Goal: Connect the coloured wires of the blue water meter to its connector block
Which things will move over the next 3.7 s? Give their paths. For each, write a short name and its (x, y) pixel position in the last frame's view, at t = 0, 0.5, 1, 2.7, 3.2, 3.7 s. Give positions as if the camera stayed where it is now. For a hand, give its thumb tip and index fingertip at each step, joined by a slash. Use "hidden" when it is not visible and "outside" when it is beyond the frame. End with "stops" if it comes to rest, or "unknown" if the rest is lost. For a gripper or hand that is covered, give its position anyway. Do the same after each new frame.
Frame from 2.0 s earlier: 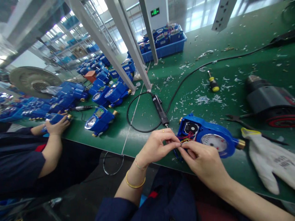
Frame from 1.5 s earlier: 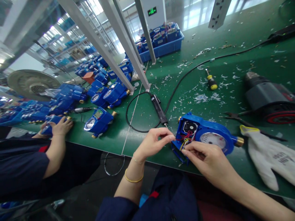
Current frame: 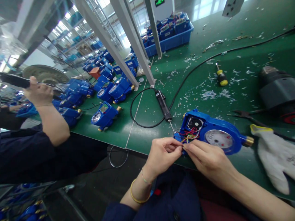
small blue connector block: (179, 139) (179, 139) (179, 139) (193, 147) (188, 154) (174, 147)
bunch of coloured wires: (187, 137) (188, 136) (188, 137) (196, 139) (193, 140) (189, 133)
left hand: (183, 149)/(184, 148) (185, 147)/(184, 148) (182, 146)/(180, 147) (183, 150)/(181, 135) (181, 150)/(182, 149) (167, 131)/(180, 142)
right hand: (189, 150)/(185, 149) (190, 151)/(185, 146) (195, 145)/(192, 140) (209, 147)/(209, 148) unknown

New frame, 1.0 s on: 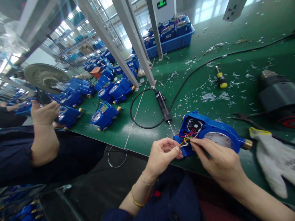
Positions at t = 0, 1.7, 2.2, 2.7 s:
small blue connector block: (183, 147) (192, 149) (187, 156) (173, 149)
bunch of coloured wires: (187, 139) (196, 141) (193, 142) (189, 135)
left hand: (182, 148)/(180, 148) (183, 151)/(180, 137) (181, 151)/(181, 150) (166, 132)/(179, 143)
right hand: (195, 147)/(192, 142) (208, 149)/(208, 150) unknown

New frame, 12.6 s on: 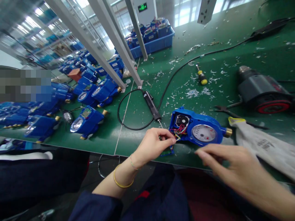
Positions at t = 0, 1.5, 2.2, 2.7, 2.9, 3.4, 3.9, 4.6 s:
small blue connector block: (170, 149) (170, 149) (170, 149) (170, 149) (174, 145) (178, 148) stops
left hand: (176, 141)/(176, 144) (174, 140)/(171, 142) (170, 135)/(166, 138) (170, 135)/(170, 139) (181, 147)/(181, 145) (176, 143)/(174, 142) (178, 151)/(177, 146) (180, 141)/(178, 145)

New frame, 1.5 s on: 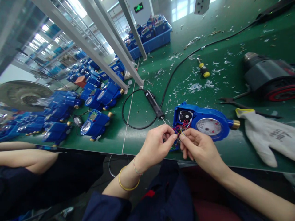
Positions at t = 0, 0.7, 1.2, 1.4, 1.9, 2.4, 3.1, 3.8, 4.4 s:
small blue connector block: (176, 144) (176, 144) (176, 144) (177, 140) (181, 143) stops
left hand: (177, 135)/(175, 138) (173, 131)/(170, 134) (173, 130)/(174, 135) (185, 142)/(185, 140) (180, 139)/(178, 138) (183, 146)/(182, 142) (183, 136)/(183, 141) (177, 131)/(175, 137) (176, 130)/(175, 135)
right hand: (179, 135)/(182, 142) (183, 140)/(184, 143) (176, 140)/(176, 142) (184, 137)/(183, 137) (193, 138)/(194, 141) (191, 144)/(189, 142) (185, 138)/(189, 142) (192, 137)/(194, 141) (182, 145)/(180, 141)

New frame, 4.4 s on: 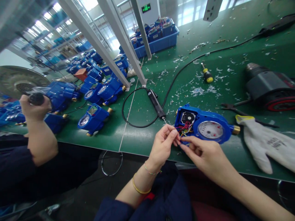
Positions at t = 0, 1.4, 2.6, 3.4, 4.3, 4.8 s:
left hand: (179, 130)/(177, 135) (175, 131)/(172, 136) (176, 141)/(175, 143) (175, 145)/(178, 144) (161, 136)/(158, 139) (177, 140)/(177, 141)
right hand: (184, 146)/(181, 142) (187, 146)/(189, 148) (180, 144)/(177, 147) (179, 146)/(177, 148) (182, 149)/(179, 148) (184, 146)/(180, 141)

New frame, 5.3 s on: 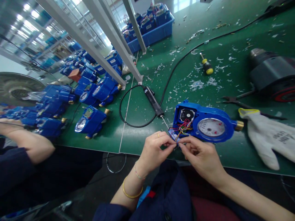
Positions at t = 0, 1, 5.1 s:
left hand: (175, 145)/(175, 147) (182, 147)/(178, 148) (173, 135)/(173, 133)

